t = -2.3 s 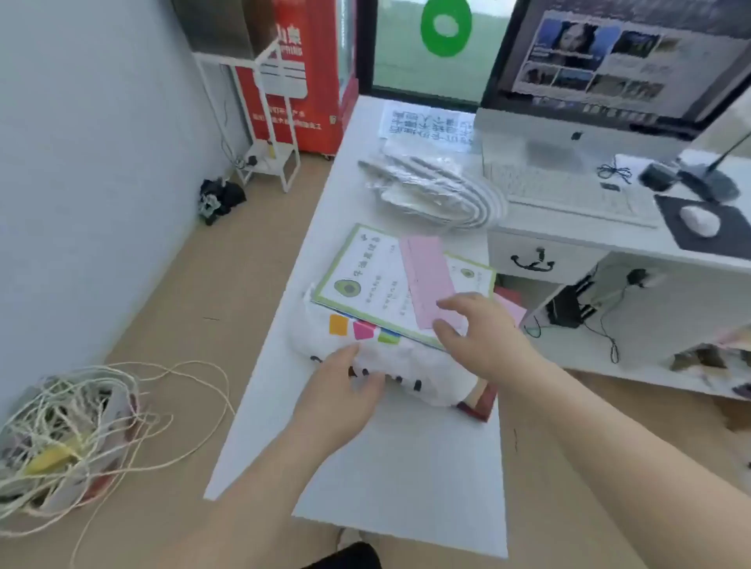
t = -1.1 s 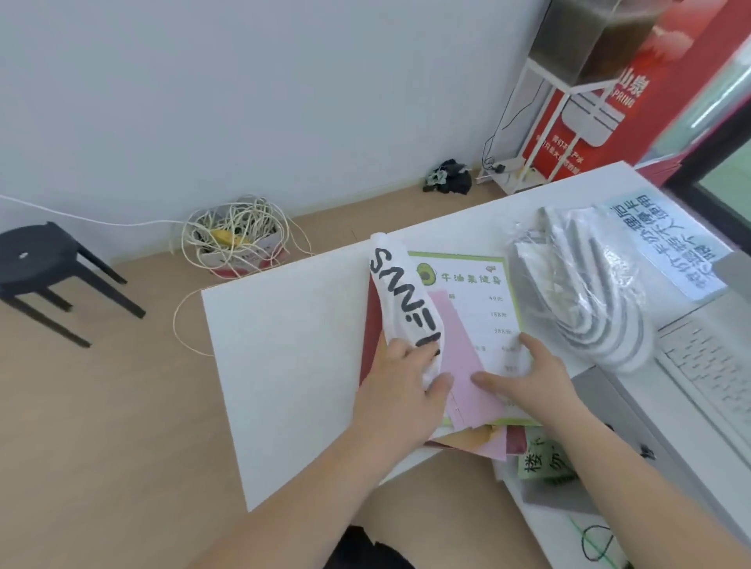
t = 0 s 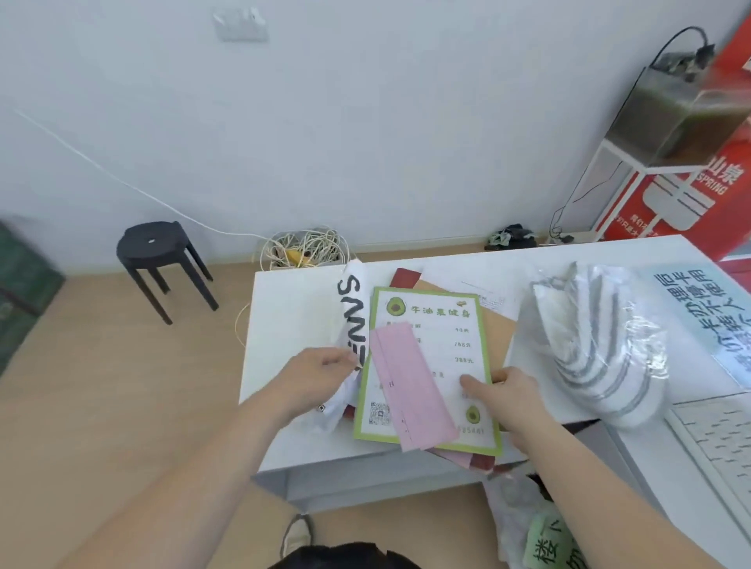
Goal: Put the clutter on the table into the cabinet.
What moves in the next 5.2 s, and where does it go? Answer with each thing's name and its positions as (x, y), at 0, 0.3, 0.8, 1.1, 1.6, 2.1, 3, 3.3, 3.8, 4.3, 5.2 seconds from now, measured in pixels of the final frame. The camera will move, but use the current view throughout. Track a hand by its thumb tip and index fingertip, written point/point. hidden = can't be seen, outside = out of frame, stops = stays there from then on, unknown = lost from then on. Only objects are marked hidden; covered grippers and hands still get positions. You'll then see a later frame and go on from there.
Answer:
white cloth with colorful squares: (346, 340) (403, 341) (409, 352) (409, 362) (424, 514) outside (344, 465) (337, 455) (330, 441) (329, 435) (342, 458)
stack of papers with avocado menu and red folder: (431, 370) (475, 363) (474, 339) (475, 349) (494, 465) outside (380, 461) (378, 450) (365, 469) (362, 462) hidden
left hand: (353, 356)/(364, 359) (445, 393)/(452, 378) (387, 374)/(371, 329) (396, 394)/(379, 334) (408, 551)/(382, 467) outside (333, 479)/(329, 463) (353, 510)/(347, 479) (354, 502)/(337, 450) (347, 484)/(335, 450) (482, 469)/(470, 417)
right hand: (462, 377)/(479, 381) (443, 337)/(454, 343) (439, 382)/(476, 358) (445, 415)/(482, 380) outside/(498, 506) outside (368, 500)/(372, 470) (363, 503)/(364, 459) (347, 495)/(350, 443) (348, 501)/(346, 452) (559, 404)/(555, 383)

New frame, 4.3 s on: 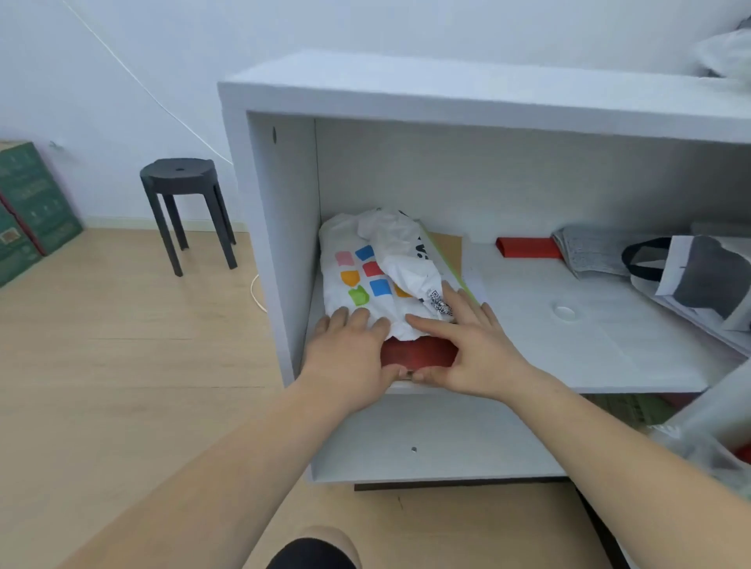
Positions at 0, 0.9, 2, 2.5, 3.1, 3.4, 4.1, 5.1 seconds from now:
white cloth with colorful squares: (385, 272) (421, 249) (421, 249) (421, 249) (421, 249) (421, 249) (421, 249) hidden
stack of papers with avocado menu and red folder: (434, 328) hidden (456, 313) (456, 313) (456, 313) (456, 313) (456, 313) hidden
striped towels in clear plastic bag: (728, 53) (728, 53) outside hidden (686, 285) (604, 305) (615, 267) hidden
left hand: (406, 364)/(388, 317) outside outside unknown
right hand: (410, 380)/(407, 316) outside outside unknown

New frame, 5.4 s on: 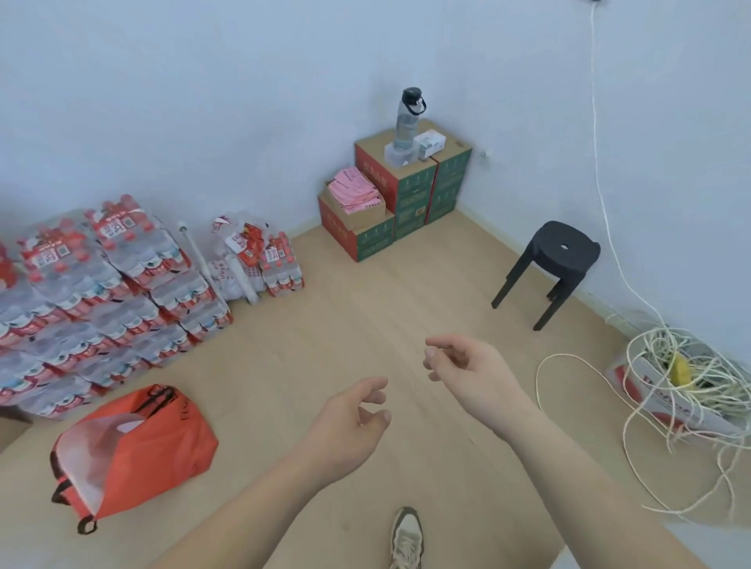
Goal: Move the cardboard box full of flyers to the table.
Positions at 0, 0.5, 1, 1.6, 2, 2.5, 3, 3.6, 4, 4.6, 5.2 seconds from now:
left hand: (386, 407)/(387, 378) (330, 201)/(331, 193) (339, 128)/(343, 126) (332, 187)/(332, 185) (328, 186)/(328, 183) (338, 189)/(337, 187) (326, 193)/(332, 186) (322, 197)/(326, 189) (332, 198)/(334, 191) (332, 196)/(336, 192) (325, 199)/(334, 187)
right hand: (429, 351)/(423, 345) (375, 170)/(372, 175) (366, 110)/(365, 116) (364, 189)/(365, 185) (345, 184)/(349, 180) (349, 190)/(351, 191) (367, 203)/(371, 199) (372, 194)/(373, 189) (361, 192)/(367, 186) (359, 190)/(362, 189) (370, 197)/(367, 184)

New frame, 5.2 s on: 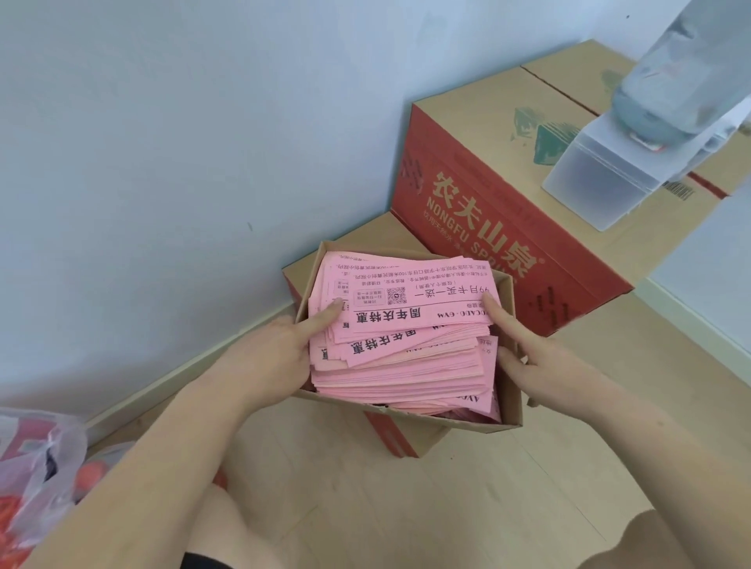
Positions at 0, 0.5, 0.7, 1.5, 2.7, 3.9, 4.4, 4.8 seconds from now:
open cardboard flyer box: (407, 343) (406, 342) (407, 345) (409, 342) (409, 344) (403, 349) (402, 350) (404, 360)
bunch of pink flyers: (401, 325) (399, 326) (405, 329) (408, 325) (406, 325) (397, 333) (391, 337) (394, 341)
left hand: (306, 339)/(345, 296) (312, 344)/(348, 304) (307, 343)/(341, 297) (301, 347)/(306, 287) (332, 319)/(311, 274) (348, 327)/(333, 281) (315, 316)/(278, 279) (353, 335)/(341, 277)
right hand: (497, 343)/(485, 291) (474, 346)/(476, 300) (485, 338)/(490, 290) (495, 361)/(507, 305) (495, 343)/(515, 299) (444, 326)/(461, 282) (442, 300)/(466, 252) (386, 395)/(447, 335)

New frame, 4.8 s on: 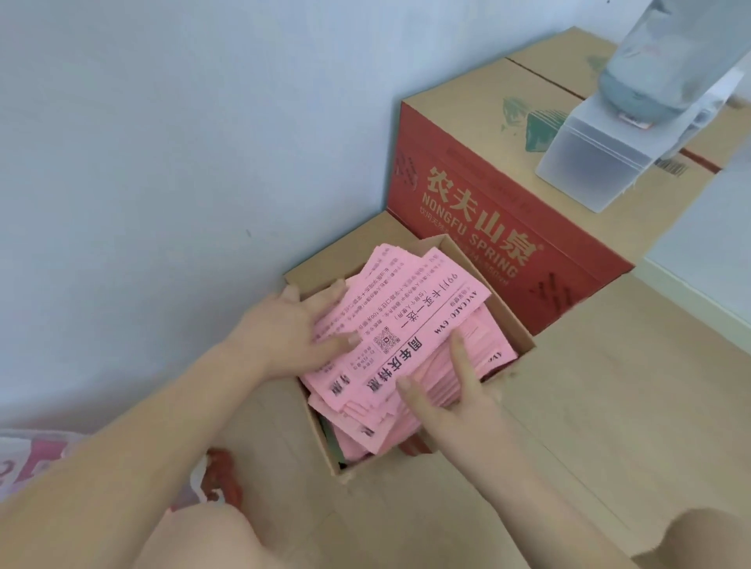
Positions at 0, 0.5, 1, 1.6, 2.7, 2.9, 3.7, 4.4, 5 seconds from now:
open cardboard flyer box: (411, 354) (405, 338) (404, 337) (406, 337) (527, 268) hidden hidden hidden hidden
bunch of pink flyers: (399, 334) (401, 326) (406, 326) (406, 328) (524, 235) hidden hidden hidden hidden
left hand: (358, 333)/(342, 276) (343, 339)/(354, 291) (335, 324)/(359, 289) (334, 326)/(360, 293) (317, 217)/(374, 149) unknown
right hand: (395, 389)/(451, 325) (460, 345)/(462, 307) (464, 325)/(472, 289) (483, 333)/(468, 293) (722, 258)/(682, 151) unknown

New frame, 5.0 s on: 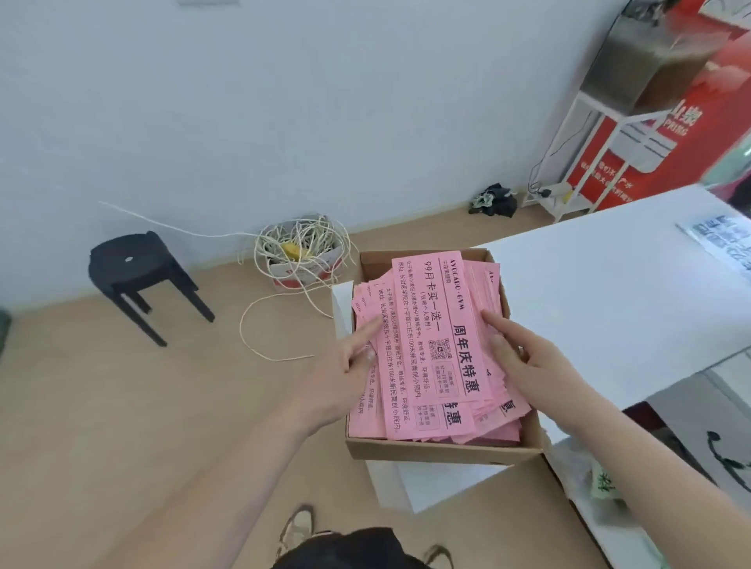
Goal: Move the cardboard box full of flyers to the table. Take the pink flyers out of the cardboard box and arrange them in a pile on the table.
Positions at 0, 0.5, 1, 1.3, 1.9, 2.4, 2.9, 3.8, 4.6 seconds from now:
open cardboard flyer box: (437, 355) (474, 354) (471, 337) (480, 350) stops
bunch of pink flyers: (434, 344) (464, 348) (461, 334) (470, 329) (469, 341) (483, 346) (492, 337) (501, 337) (479, 350)
left hand: (373, 349)/(385, 315) (425, 366)/(407, 324) (431, 359)/(426, 319) (453, 362)/(435, 331) (481, 389)/(445, 364) (458, 382)/(449, 352) (488, 376)/(478, 349) (495, 350)/(502, 328) (465, 367)/(457, 332)
right hand: (493, 336)/(482, 313) (497, 339)/(503, 292) (484, 321)/(483, 273) (491, 327)/(481, 279) (516, 350)/(504, 311) (517, 377)/(504, 346) (503, 360)/(489, 321) (509, 343)/(490, 315) (492, 346)/(472, 312)

